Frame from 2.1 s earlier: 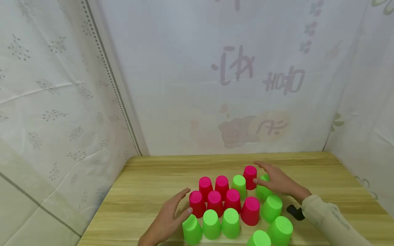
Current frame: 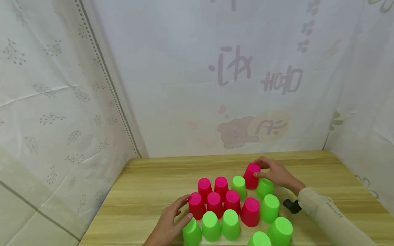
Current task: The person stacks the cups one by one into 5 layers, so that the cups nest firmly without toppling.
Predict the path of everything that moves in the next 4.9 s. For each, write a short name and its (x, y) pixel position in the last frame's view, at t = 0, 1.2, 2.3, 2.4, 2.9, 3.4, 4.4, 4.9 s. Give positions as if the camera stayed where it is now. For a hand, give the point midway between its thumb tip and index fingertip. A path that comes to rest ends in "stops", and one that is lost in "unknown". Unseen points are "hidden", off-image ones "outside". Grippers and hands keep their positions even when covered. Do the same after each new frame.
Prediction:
pink plastic cup: (251, 176) (258, 160) (257, 156) (256, 156) (255, 156) (252, 155) stops
right hand: (249, 170) (256, 154) (255, 151) (254, 151) (253, 151) (250, 149) (249, 149) (255, 146)

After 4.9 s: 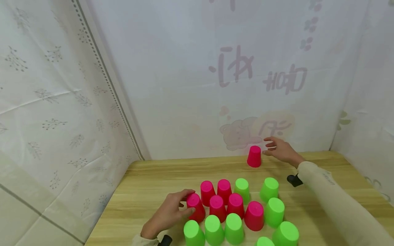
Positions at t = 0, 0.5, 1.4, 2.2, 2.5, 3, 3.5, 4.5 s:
pink plastic cup: (196, 207) (191, 204) (190, 183) (205, 171) (211, 168) (217, 164) (225, 163) (232, 161)
left hand: (191, 202) (187, 198) (185, 178) (200, 166) (206, 163) (213, 159) (222, 158) (230, 157)
right hand: (259, 147) (264, 154) (265, 174) (267, 178) (269, 179) (271, 179) stops

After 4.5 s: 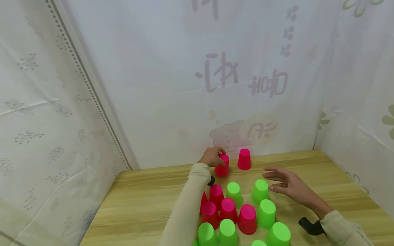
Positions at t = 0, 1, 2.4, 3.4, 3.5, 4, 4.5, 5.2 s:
green plastic cup: (260, 191) (260, 191) (260, 191) (256, 189) (254, 188) (246, 182) (239, 177) (227, 174)
left hand: (220, 161) (226, 159) (198, 154) (180, 213) (179, 220) (178, 235) (179, 243) (178, 244)
right hand: (262, 179) (263, 179) (257, 184) (251, 183) (249, 182) (242, 177) (234, 173) (222, 169)

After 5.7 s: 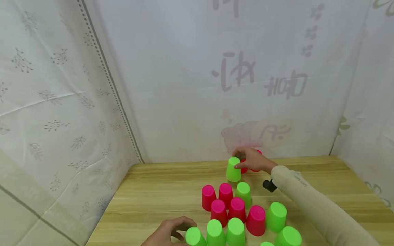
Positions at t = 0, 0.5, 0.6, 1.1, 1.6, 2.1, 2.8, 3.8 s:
green plastic cup: (233, 169) (229, 168) stops
right hand: (228, 164) (224, 162) stops

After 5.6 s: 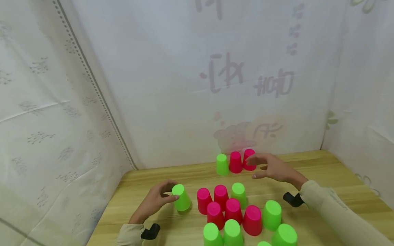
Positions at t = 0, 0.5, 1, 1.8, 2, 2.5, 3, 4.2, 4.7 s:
green plastic cup: (181, 197) (190, 182) (200, 175) (206, 168) stops
green plastic cup: (272, 215) (272, 215) (272, 215) (272, 215) (272, 215) (272, 215) (272, 214) (265, 189) (264, 173)
left hand: (174, 192) (185, 177) (195, 169) (202, 162) (203, 161) (205, 161) (203, 160) (195, 177) (198, 194)
right hand: (244, 170) (255, 191) (267, 208) (269, 210) (270, 210) (270, 210) (270, 209) (261, 183) (260, 167)

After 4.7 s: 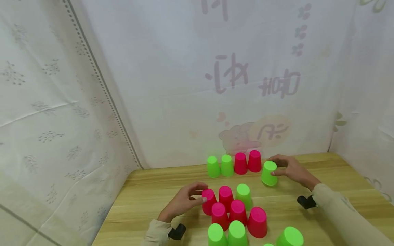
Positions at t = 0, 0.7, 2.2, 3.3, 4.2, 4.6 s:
green plastic cup: (269, 174) (271, 161) stops
pink plastic cup: (209, 201) (209, 201) (206, 202) (209, 181) (214, 160) (216, 153)
left hand: (203, 194) (205, 197) (202, 199) (203, 175) (209, 153) (211, 147)
right hand: (265, 168) (267, 155) (266, 153) (282, 157) (279, 217) (285, 231)

